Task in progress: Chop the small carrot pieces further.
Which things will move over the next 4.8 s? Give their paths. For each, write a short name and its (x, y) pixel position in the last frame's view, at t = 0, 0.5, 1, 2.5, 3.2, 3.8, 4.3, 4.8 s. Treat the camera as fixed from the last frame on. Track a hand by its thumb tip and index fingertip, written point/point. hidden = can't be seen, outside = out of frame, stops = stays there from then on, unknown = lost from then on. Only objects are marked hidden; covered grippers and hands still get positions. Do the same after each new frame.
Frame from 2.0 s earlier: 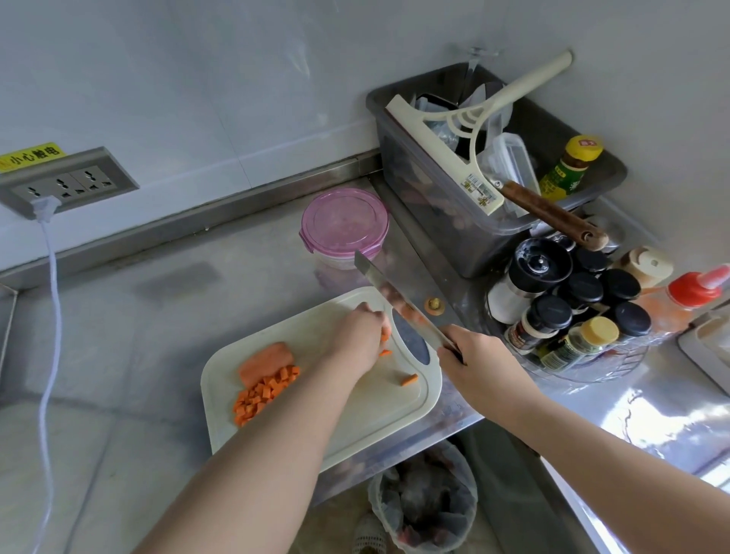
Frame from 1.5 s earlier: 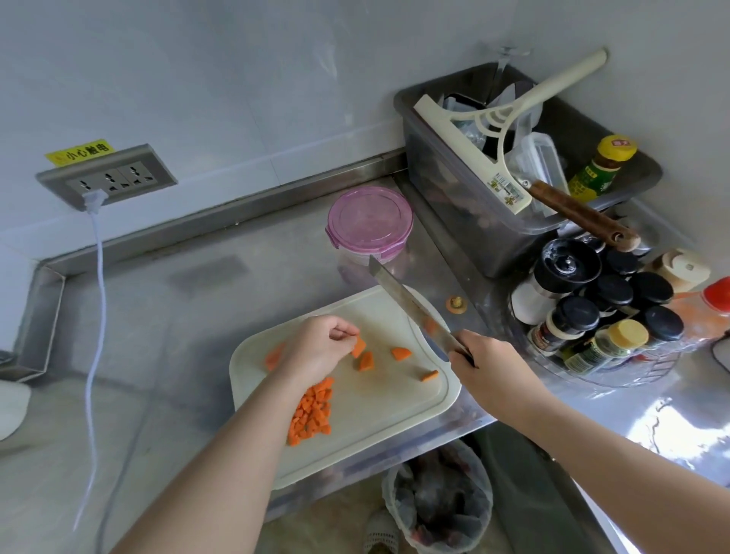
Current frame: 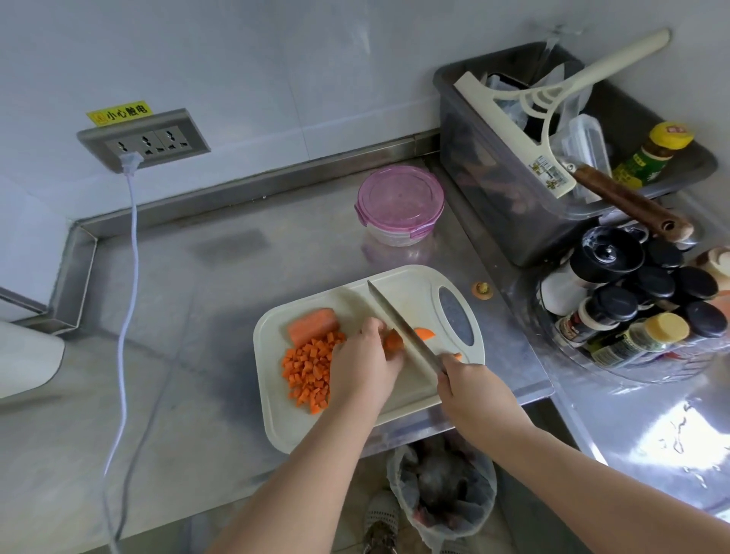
kitchen knife: (419, 345) (408, 347) (406, 347) (436, 331) (428, 342) (414, 359) (408, 357) (405, 356)
left hand: (398, 340)/(383, 323) (388, 333)/(381, 334) (394, 333)/(380, 342) (380, 345)/(400, 324) (397, 343)/(382, 330) (391, 346)/(377, 342) stops
right hand: (445, 368)/(436, 362) (433, 373)/(427, 364) (436, 399)/(424, 362) (457, 357)/(454, 359) (449, 366)/(448, 370) (445, 392)/(435, 379) (440, 404)/(426, 381) (428, 405)/(419, 373)

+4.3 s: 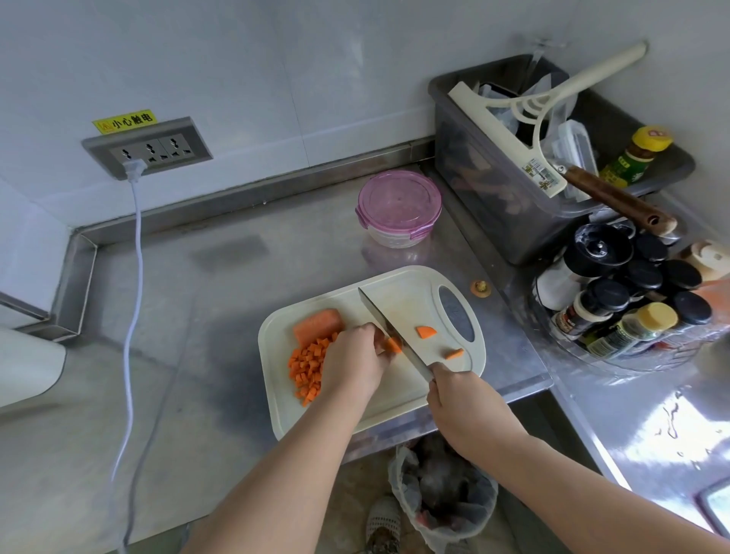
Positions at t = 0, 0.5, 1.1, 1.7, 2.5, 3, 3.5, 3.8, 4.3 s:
kitchen knife: (412, 354) (409, 353) (411, 352) (437, 326) (399, 372) (489, 311) stops
small carrot wedge: (391, 343) (391, 345) (390, 344) (387, 342) (355, 348) hidden hidden hidden hidden
thin carrot piece: (454, 353) (454, 353) (454, 353) (454, 353) (454, 353) (454, 353) (454, 353) (436, 335) (425, 336)
left hand: (393, 344)/(378, 342) (394, 341)/(376, 339) (384, 343)/(376, 337) (379, 334)/(384, 331) (340, 355)/(347, 361) (415, 327)/(416, 314) (417, 337)/(420, 321) (434, 331)/(432, 328) (436, 320)/(424, 322)
right hand: (445, 398)/(430, 376) (433, 400)/(423, 370) (435, 377)/(424, 366) (462, 341)/(450, 332) (473, 392)/(441, 368) (509, 337)/(517, 354) (505, 333)/(508, 348) (510, 328)/(519, 344) (506, 331)/(507, 342)

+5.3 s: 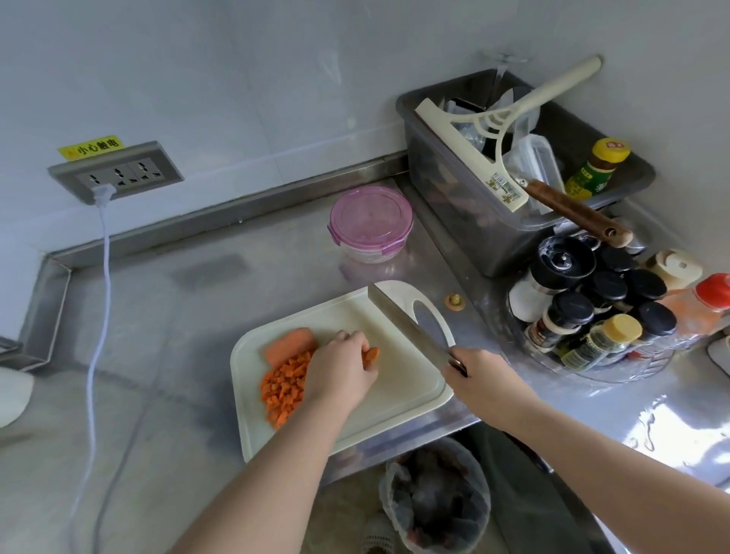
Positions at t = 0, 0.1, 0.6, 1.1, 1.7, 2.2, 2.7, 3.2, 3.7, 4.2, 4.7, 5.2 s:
kitchen knife: (427, 343) (411, 348) (405, 371) (409, 381) (402, 373) (399, 362) (395, 363) (397, 367) (389, 367) (387, 366) (386, 366) (409, 348)
left hand: (370, 352)/(367, 344) (370, 351)/(366, 342) (371, 359)/(363, 347) (368, 360)/(365, 355) (365, 348)/(365, 348) (370, 346)/(365, 351) (367, 349)/(361, 348) (363, 347)/(364, 347) (359, 348)/(358, 350) (364, 348)/(360, 349) (360, 350)/(356, 352) (348, 339)/(356, 321)
right hand: (446, 364)/(450, 382) (435, 369)/(440, 385) (428, 389)/(420, 390) (432, 401)/(430, 411) (429, 405)/(425, 401) (423, 386)/(422, 392) (417, 384)/(414, 387) (420, 392)/(418, 396) (419, 397)/(409, 388) (409, 393)/(409, 395) (418, 408)/(407, 387) (435, 375)/(429, 382)

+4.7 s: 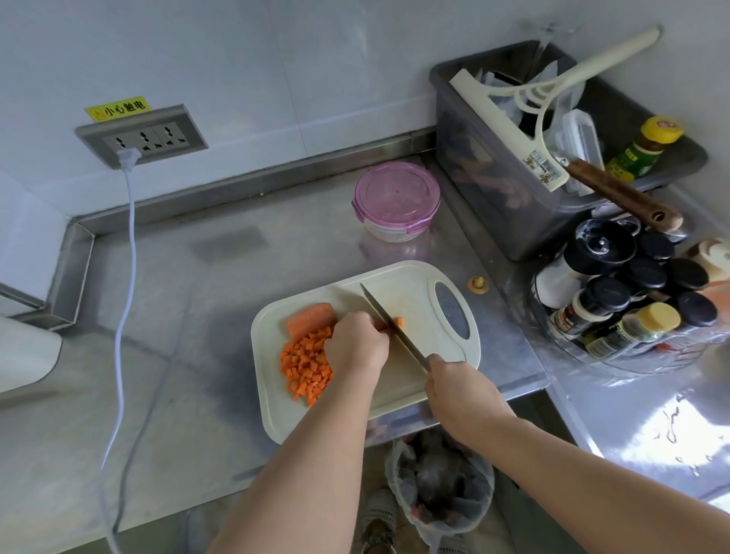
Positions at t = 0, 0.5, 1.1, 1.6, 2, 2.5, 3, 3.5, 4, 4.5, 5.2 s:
kitchen knife: (408, 344) (434, 326) (443, 327) (450, 326) (451, 326) (448, 332) (442, 330) (426, 341) (419, 346) stops
small carrot wedge: (391, 324) (392, 326) (396, 326) (407, 320) (392, 330) (393, 324) (390, 328) (389, 329) stops
left hand: (382, 326)/(378, 328) (371, 314)/(379, 297) (384, 329)/(405, 319) (409, 320)/(411, 317) (398, 321)/(402, 321) (385, 329)/(403, 315) (393, 332)/(392, 317) (386, 332)/(384, 316) (386, 332)/(379, 323) (382, 331)/(371, 327) (375, 328)/(369, 316)
right hand: (439, 387)/(428, 365) (460, 354)/(452, 361) (467, 357)/(474, 376) (472, 355)/(478, 376) (472, 355)/(479, 377) (469, 361)/(477, 381) (464, 359)/(471, 379) (448, 367)/(453, 389) (442, 368)/(436, 375) (441, 378)/(435, 375) (440, 372)/(433, 369)

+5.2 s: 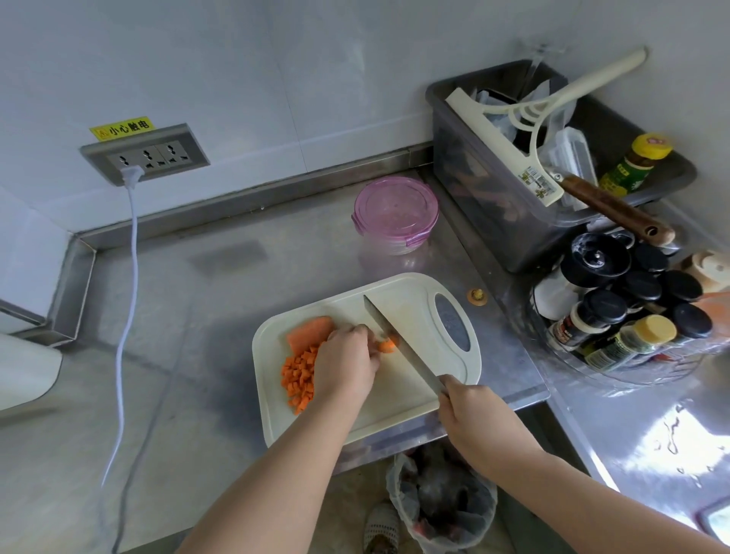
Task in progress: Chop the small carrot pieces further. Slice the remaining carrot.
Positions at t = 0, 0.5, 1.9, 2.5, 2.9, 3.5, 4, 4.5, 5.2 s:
kitchen knife: (415, 360) (435, 340) (354, 375) (412, 319) (430, 312) (438, 340) (430, 332) (426, 333) (414, 342)
large carrot chunk: (309, 334) (309, 334) (309, 334) (311, 331) (319, 310) (405, 348) (401, 351) (388, 358) (398, 356)
pile of diced carrot: (302, 377) (302, 377) (302, 377) (302, 377) (302, 377) (302, 377) (312, 363) (301, 357) (301, 357)
left hand: (376, 342)/(370, 329) (390, 329)/(394, 326) (307, 365)/(317, 362) (309, 341)/(313, 307) (314, 322)/(315, 287) (393, 382)/(390, 339) (355, 357)/(353, 354) (383, 350)/(382, 337) (404, 353)/(394, 356)
right hand: (441, 385)/(434, 382) (462, 365)/(457, 367) (427, 394)/(386, 372) (441, 332)/(420, 313) (455, 331)/(438, 316) (463, 364)/(461, 375) (450, 358)/(455, 376) (447, 358)/(454, 375) (451, 373)/(438, 364)

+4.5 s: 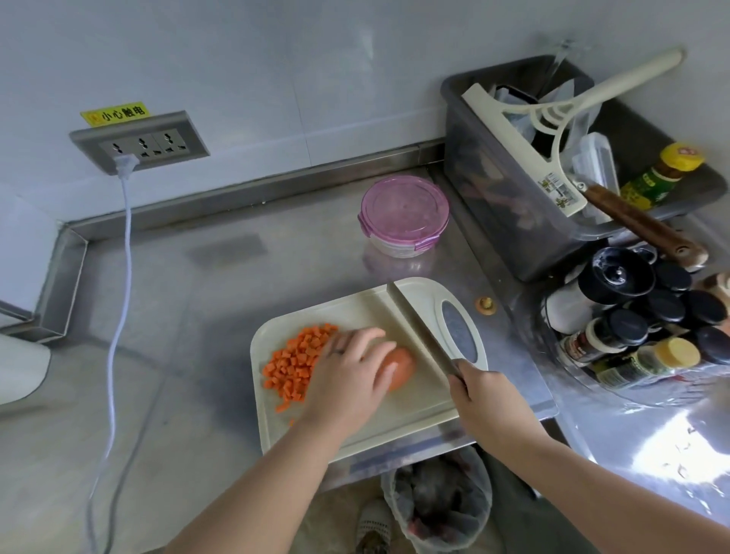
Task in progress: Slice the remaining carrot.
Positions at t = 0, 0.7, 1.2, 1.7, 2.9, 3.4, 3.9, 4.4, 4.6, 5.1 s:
kitchen knife: (435, 345) (420, 353) (423, 351) (426, 346) (415, 357) (421, 357) (415, 360) stops
left hand: (389, 361)/(387, 347) (409, 364)/(399, 366) (412, 363)/(403, 362) (413, 364)/(405, 359) (404, 370)/(399, 365) (411, 366)/(397, 367) (408, 372)/(391, 371) (400, 371)/(395, 366) (402, 372)/(398, 365) (407, 362)/(388, 361)
right hand: (455, 372)/(463, 392) (459, 388)/(445, 377) (464, 401)/(450, 384) (455, 377)/(448, 379) (461, 402)/(445, 386) (462, 399)/(448, 384) (458, 400)/(446, 385) (456, 409)/(440, 387) (449, 400)/(440, 385) (452, 402)/(437, 382)

